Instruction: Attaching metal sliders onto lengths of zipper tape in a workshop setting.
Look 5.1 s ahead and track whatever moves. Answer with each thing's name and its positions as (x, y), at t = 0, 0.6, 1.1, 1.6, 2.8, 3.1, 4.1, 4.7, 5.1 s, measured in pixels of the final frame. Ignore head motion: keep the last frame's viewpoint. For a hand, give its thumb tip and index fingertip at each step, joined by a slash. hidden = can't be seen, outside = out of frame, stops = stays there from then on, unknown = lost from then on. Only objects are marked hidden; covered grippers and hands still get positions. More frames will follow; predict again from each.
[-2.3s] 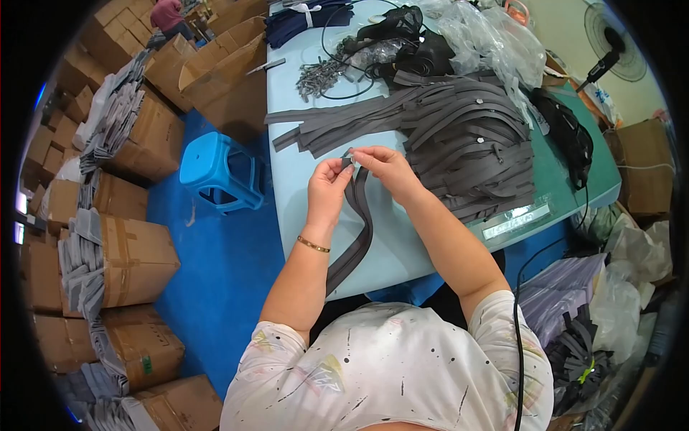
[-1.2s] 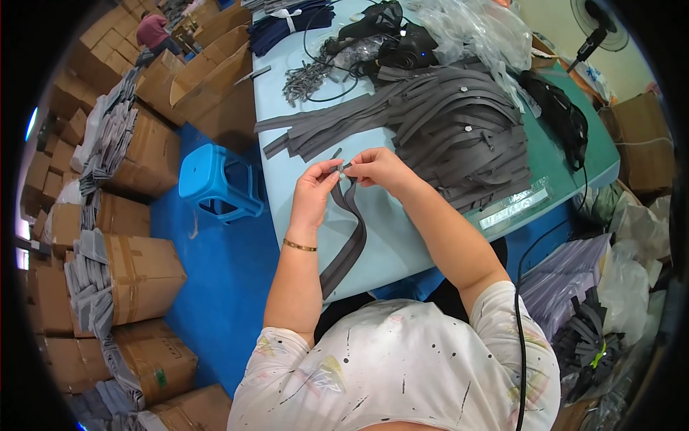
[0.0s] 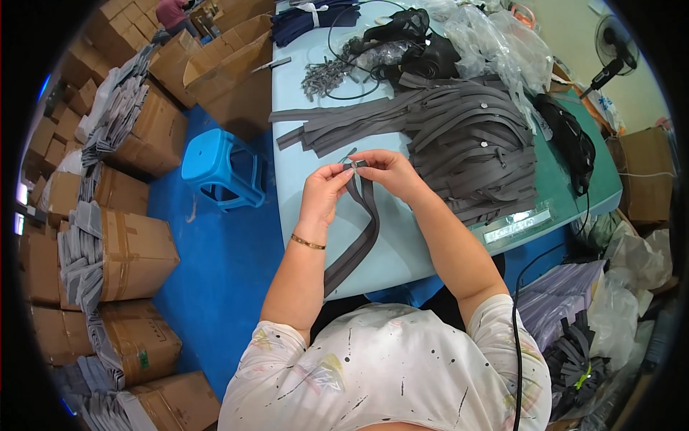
grey zipper tape: (370, 231) (371, 230) (371, 228) (371, 228) (364, 233) (365, 238) (365, 236) (365, 229) (465, 139)
left hand: (349, 170)/(348, 166) (350, 170)/(349, 167) (356, 170)/(361, 173) (360, 172)/(365, 176) (359, 178)/(363, 181) (358, 181)/(363, 185) (362, 178)/(365, 187) (357, 166)/(360, 174) (425, 168)/(415, 171)
right hand: (361, 171)/(352, 160) (360, 171)/(352, 159) (363, 167)/(356, 153) (364, 166)/(357, 154) (364, 170)/(363, 166) (363, 174)/(363, 171) (365, 177)/(366, 172) (364, 160)/(364, 157) (528, 103)/(526, 100)

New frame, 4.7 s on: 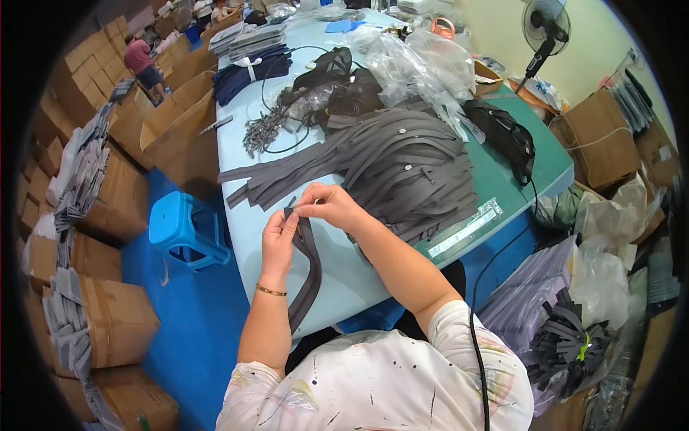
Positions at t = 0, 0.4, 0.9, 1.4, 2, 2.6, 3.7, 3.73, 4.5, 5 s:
grey zipper tape: (313, 269) (389, 168) (417, 129) (406, 133) (396, 136) hidden hidden hidden hidden hidden
grey zipper with slider: hidden hidden hidden hidden hidden (413, 217) (432, 212) (431, 210) (429, 215) (428, 218)
left hand: (296, 214)/(300, 221) (356, 203)/(349, 208) (378, 118)/(374, 110) (346, 124)/(346, 116) (338, 148)/(337, 141) (318, 209)/(318, 199) (417, 226)/(423, 205) (420, 221)/(425, 200) (310, 175)/(308, 161) (293, 212)/(289, 208)
right hand: (300, 208)/(300, 205) (444, 116)/(443, 114) (449, 152)/(451, 154) (458, 152)/(461, 155) (434, 136)/(428, 131) (428, 225)/(429, 209) (448, 200)/(453, 196) (450, 193)/(455, 189) (455, 152)/(457, 142) (326, 229)/(320, 218)

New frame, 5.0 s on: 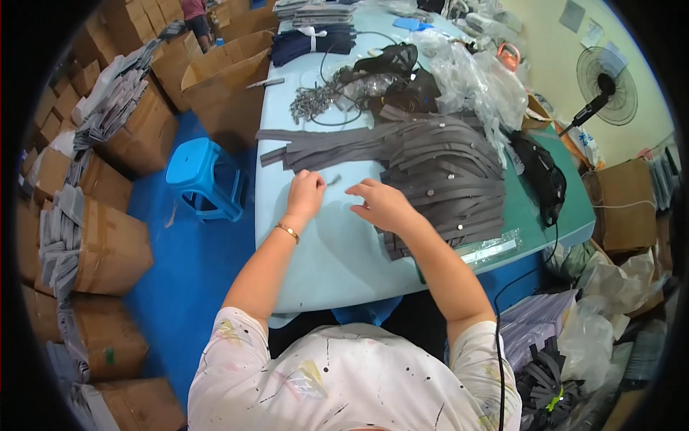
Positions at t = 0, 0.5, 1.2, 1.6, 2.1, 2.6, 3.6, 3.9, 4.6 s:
small grey cord pull loop: (332, 181) (336, 183) (348, 104) hidden hidden hidden hidden hidden hidden
handful of metal sliders with pulls: (311, 102) (311, 102) (311, 102) (311, 102) (311, 102) (310, 106) (300, 90) (322, 171) (343, 203)
left hand: (323, 187)/(320, 182) (329, 190)/(328, 185) (340, 207)/(341, 197) (332, 204)/(337, 196) (290, 125)/(291, 119) (315, 99)/(310, 93) (288, 79)/(290, 81) (302, 161)/(303, 163) (299, 170)/(298, 157)
right hand: (354, 212)/(351, 199) (349, 188)/(351, 185) (353, 105)/(358, 105) (316, 197)/(315, 187) (323, 203)/(318, 191) (319, 212)/(315, 203) (328, 203)/(321, 195) (347, 171)/(346, 161) (344, 174)/(341, 166)

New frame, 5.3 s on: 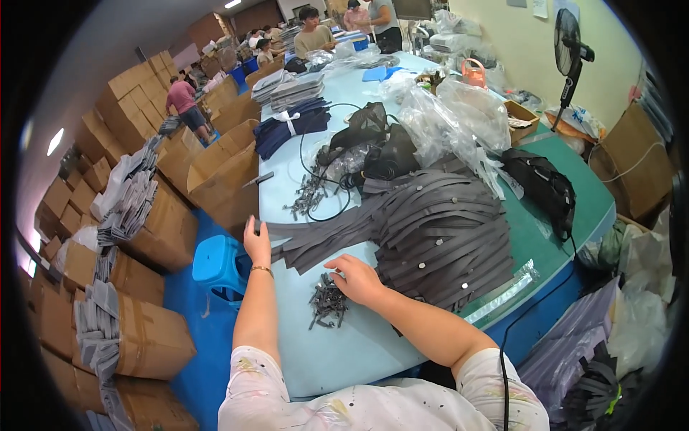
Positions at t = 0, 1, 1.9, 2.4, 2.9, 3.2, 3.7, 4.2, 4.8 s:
grey zipper tape: (304, 227) (336, 268) (328, 334) (329, 339) (312, 324) (343, 320) (351, 327) (351, 335) (363, 331)
handful of metal sliders with pulls: (328, 302) (328, 302) (328, 302) (328, 302) (337, 289) (330, 284) (331, 272) stops
left hand: (264, 223)/(251, 216) (299, 281)/(287, 256) (317, 283)/(317, 279) (323, 285)/(320, 279) (256, 282)/(260, 281) (291, 278)/(296, 282) (301, 280)/(305, 280) (336, 283)/(337, 279) (332, 283)/(329, 277)
right hand: (335, 275)/(329, 267) (356, 257)/(341, 235) (329, 296)/(322, 282) (328, 278)/(328, 277) (323, 327)/(311, 314) (334, 284)/(326, 274) (327, 298)/(330, 293) (339, 271)/(334, 264) (343, 274)/(337, 268)

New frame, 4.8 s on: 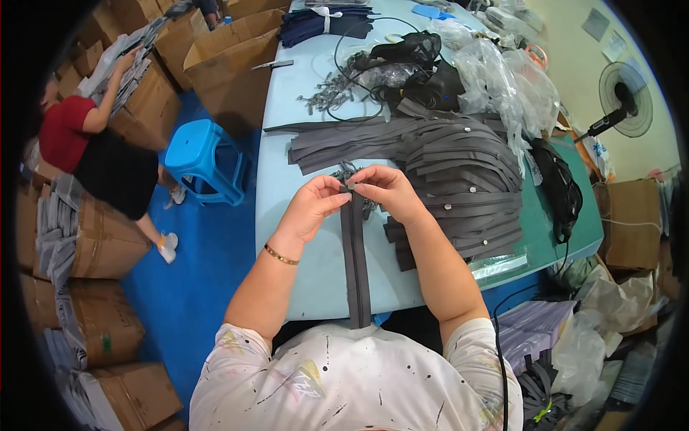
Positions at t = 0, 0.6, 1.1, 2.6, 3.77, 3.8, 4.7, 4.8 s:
left hand: (343, 194)/(341, 187) (346, 200)/(340, 190) (344, 196)/(343, 177) (338, 195)/(343, 185) (343, 190)/(342, 188) (343, 189)/(343, 188) (348, 191)/(355, 193) (346, 189)/(354, 191)
right hand: (359, 187)/(354, 179) (361, 186)/(354, 185) (356, 184)/(348, 180) (349, 195)/(351, 197) (355, 191)/(348, 176) stops

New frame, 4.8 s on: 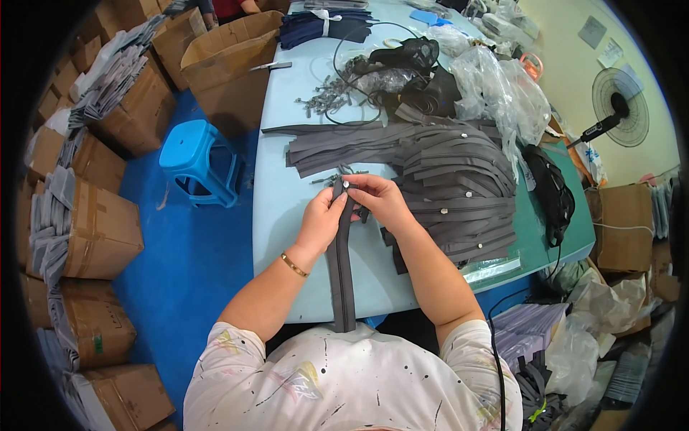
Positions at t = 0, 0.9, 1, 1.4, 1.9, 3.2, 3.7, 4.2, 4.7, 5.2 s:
grey zipper tape: (339, 256) (334, 260) (334, 259) (331, 259) (329, 259) (328, 264) (329, 263) (329, 261) (330, 260) (483, 176)
metal zipper slider: (346, 184) (345, 189) (345, 188) (345, 189) (350, 189) (350, 194) (346, 192) (350, 196) (344, 187) (467, 187)
left hand: (344, 192)/(352, 194) (346, 198)/(352, 199) (347, 197)/(353, 199) (347, 197)/(352, 198) (346, 197)/(352, 198) (349, 203)/(354, 204) (349, 203)/(354, 205) (349, 201)/(354, 205) (350, 198)/(355, 198) (453, 193)/(449, 180)
right hand: (351, 193)/(344, 179) (351, 191)/(348, 186) (350, 189)/(348, 185) (352, 194)/(349, 182) (356, 193)/(352, 183) (358, 195)/(358, 190) (353, 199)/(356, 193) (354, 199)/(354, 193) (349, 193)/(352, 190) (533, 160)/(531, 164)

